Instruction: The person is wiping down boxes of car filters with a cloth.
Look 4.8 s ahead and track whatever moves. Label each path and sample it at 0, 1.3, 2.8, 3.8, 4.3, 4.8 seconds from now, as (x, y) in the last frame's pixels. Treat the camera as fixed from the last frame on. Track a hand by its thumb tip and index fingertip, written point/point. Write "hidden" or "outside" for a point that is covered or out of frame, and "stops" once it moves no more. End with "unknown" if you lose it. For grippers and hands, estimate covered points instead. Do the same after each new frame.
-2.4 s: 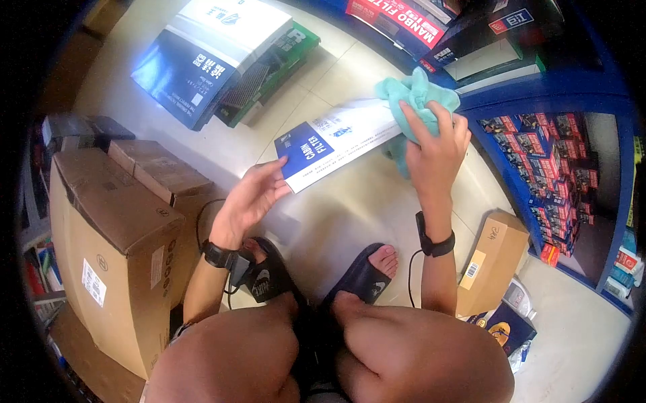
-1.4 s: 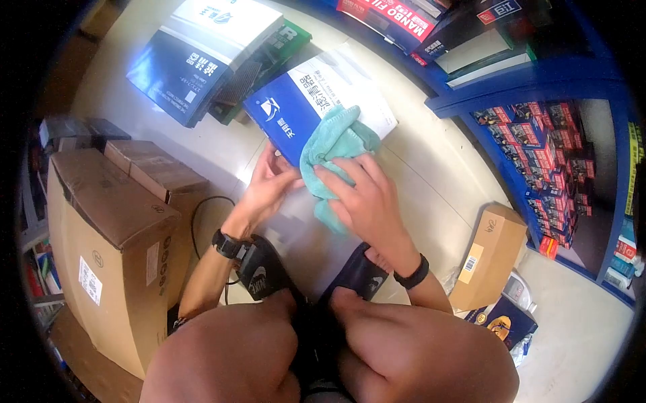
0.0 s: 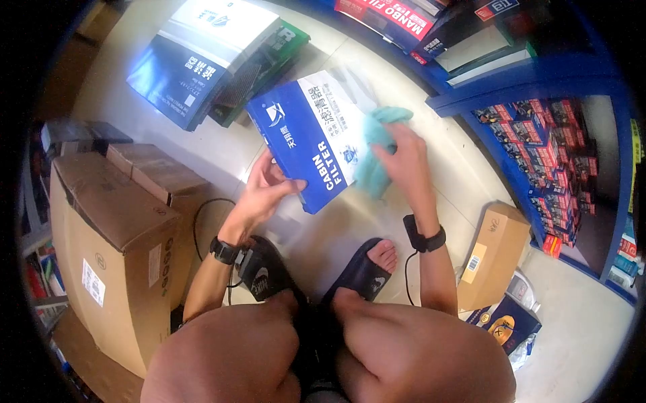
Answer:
blue and white cabin filter box: (321, 136) (316, 135) (334, 162) (336, 162) stops
mint green cloth: (380, 146) (337, 169) (348, 139) (360, 130) (367, 138) (377, 136)
left hand: (300, 182)/(295, 139) (299, 180)/(274, 123) (311, 187)/(292, 126) (308, 185)/(293, 123) (313, 190)/(297, 125) (306, 188)/(293, 125)
right hand: (375, 145)/(378, 123) (340, 180)/(346, 147) (349, 149)/(333, 122) (357, 149)/(338, 127) (366, 158)/(350, 131) (375, 150)/(360, 129)

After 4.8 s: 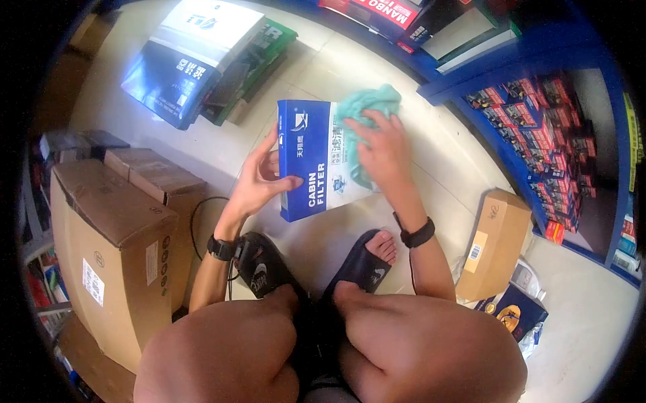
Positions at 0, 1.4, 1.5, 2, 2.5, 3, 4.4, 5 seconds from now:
blue and white cabin filter box: (329, 156) (321, 154) (320, 155) (319, 154) (316, 155) (312, 153) (303, 153) (302, 152)
mint green cloth: (366, 124) (326, 141) (322, 143) (359, 150) (353, 149) (321, 166) (342, 133) (321, 116)
left hand: (297, 179)/(282, 118) (292, 165)/(276, 118) (288, 165)/(273, 118) (288, 160)/(272, 117) (283, 163)/(268, 120) (276, 160)/(261, 120) (275, 153)/(253, 118) (277, 152)/(254, 116)
right hand: (365, 139)/(349, 118) (324, 178)/(299, 159) (321, 181)/(297, 165) (350, 174)/(332, 159) (349, 174)/(330, 162) (302, 202)/(280, 187) (336, 135)/(320, 118) (312, 131)/(293, 118)

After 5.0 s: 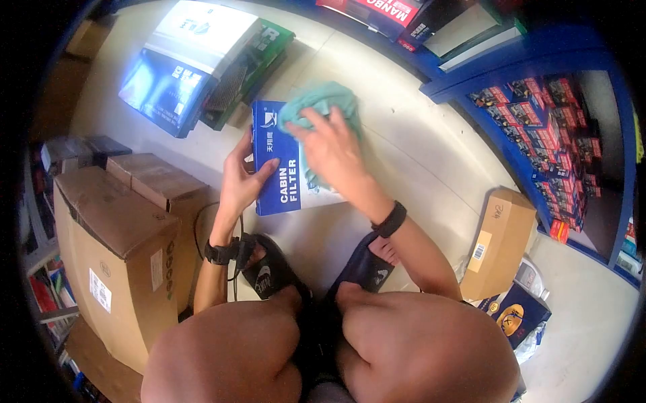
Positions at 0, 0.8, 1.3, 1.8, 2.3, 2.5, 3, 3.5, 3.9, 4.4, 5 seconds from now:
blue and white cabin filter box: (303, 156) (304, 155) (299, 153) (299, 152) (299, 153) (299, 154) (299, 154) (293, 144) (289, 147) (290, 145) (319, 138)
mint green cloth: (321, 119) (360, 159) (367, 149) (379, 161) (374, 142) (376, 148) (377, 175) (335, 148) (314, 163) (332, 151) (369, 142)
left hand: (277, 157)/(253, 120) (271, 154)/(249, 122) (270, 155)/(246, 120) (268, 154)/(245, 121) (268, 153)/(246, 121) (268, 154)/(247, 122) (268, 154)/(245, 121) (267, 141)/(233, 108) (278, 147)/(256, 108) (292, 138)/(253, 99) (280, 122)/(261, 75)
right hand: (312, 135)/(293, 122) (350, 175)/(335, 158) (353, 143)/(345, 136) (357, 178)/(352, 169) (356, 142)/(351, 133) (354, 162)/(353, 158) (359, 208)/(359, 207) (330, 185)/(312, 164) (302, 208)/(288, 181) (315, 201)/(316, 169) (370, 186)/(367, 146)

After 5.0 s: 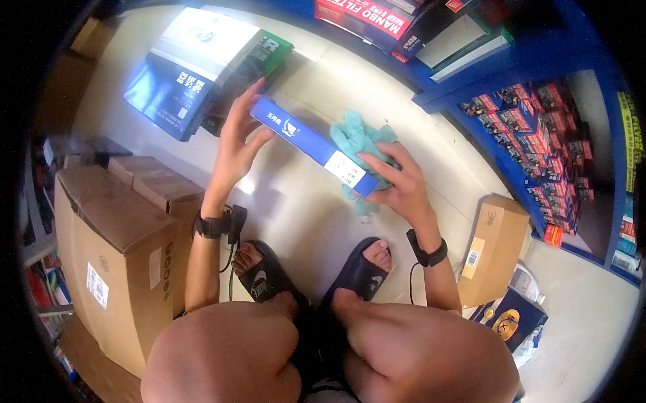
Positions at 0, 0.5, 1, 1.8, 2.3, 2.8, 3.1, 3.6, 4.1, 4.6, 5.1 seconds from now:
blue and white cabin filter box: (314, 145) (316, 142) (324, 119) (329, 118) stops
mint green cloth: (361, 149) (376, 157) (387, 121) (320, 122) (379, 94) (356, 105) (396, 82) (346, 113) (375, 91) (354, 108) (381, 91)
left hand: (278, 129)/(261, 85) (277, 122)/(267, 90) (290, 141)/(267, 124) (287, 161)/(279, 133) (294, 157)/(287, 132) (293, 163)/(285, 135) (296, 162)/(291, 135) stops
right hand: (363, 192)/(360, 152) (382, 180)/(371, 151) (385, 152)/(367, 117) (307, 170)/(280, 149) (361, 122)/(343, 99) (334, 139)/(317, 126) (376, 100)/(365, 85) (325, 155)/(306, 136) (359, 124)/(345, 99) (332, 146)/(324, 127) (365, 112)/(352, 90)

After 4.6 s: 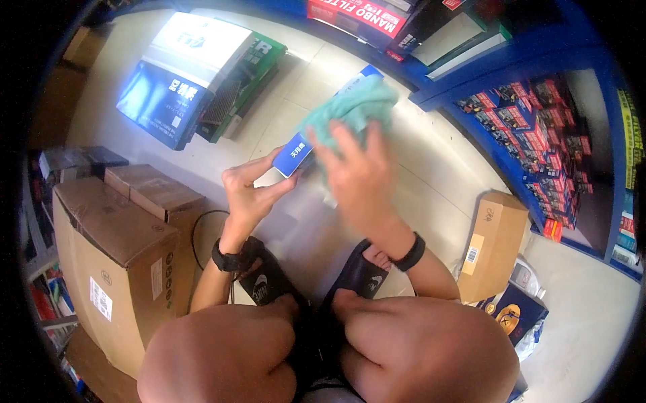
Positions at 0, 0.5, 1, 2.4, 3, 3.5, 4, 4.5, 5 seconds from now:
blue and white cabin filter box: (327, 121) (327, 125) (327, 119) (300, 130) (306, 131) (302, 135) (302, 133) (300, 139) (298, 139)
mint green cloth: (350, 112) (377, 94) (343, 120) (328, 118) (307, 165) (355, 129) (314, 160) (350, 145) (361, 150)
left hand: (292, 170)/(283, 141) (296, 170)/(287, 141) (293, 169)/(282, 141) (264, 150)/(255, 130) (260, 151)/(251, 134) (261, 157)/(249, 136) (260, 154)/(245, 133) (258, 158)/(244, 140) (257, 158)/(243, 139)
right hand: (329, 152)/(320, 132) (362, 116)/(348, 93) (325, 157)/(303, 138) (316, 123)/(292, 102) (277, 193)/(265, 183) (342, 120)/(328, 103) (289, 187)/(276, 176) (326, 152)/(313, 136) (348, 136)/(336, 118)

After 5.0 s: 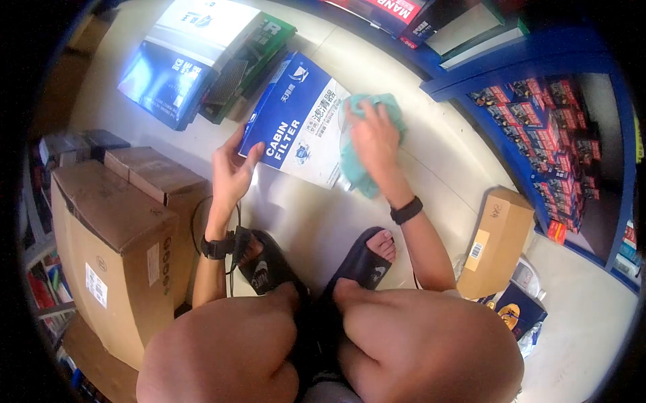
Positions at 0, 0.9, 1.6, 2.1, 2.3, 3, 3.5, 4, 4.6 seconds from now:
blue and white cabin filter box: (305, 122) (307, 117) (307, 117) (307, 113) (309, 114) (306, 115) (302, 122) (317, 113) (333, 122)
mint green cloth: (370, 136) (379, 145) (371, 157) (358, 185) (367, 180) (362, 196) (382, 172) (378, 168) (382, 166)
left hand: (262, 140)/(248, 121) (264, 135)/(248, 115) (264, 134)/(248, 114) (265, 135)/(245, 117) (263, 135)/(246, 114) (262, 135)/(246, 120) (244, 131)/(244, 126) (247, 133)/(259, 132) (282, 145)/(280, 134)
right hand: (357, 121)/(346, 102) (365, 121)/(360, 108) (359, 130)/(355, 119) (330, 194)/(324, 185) (347, 168)/(345, 160) (328, 198)/(328, 197) (391, 153)/(386, 129) (395, 156)/(395, 122) (387, 157)/(382, 120)

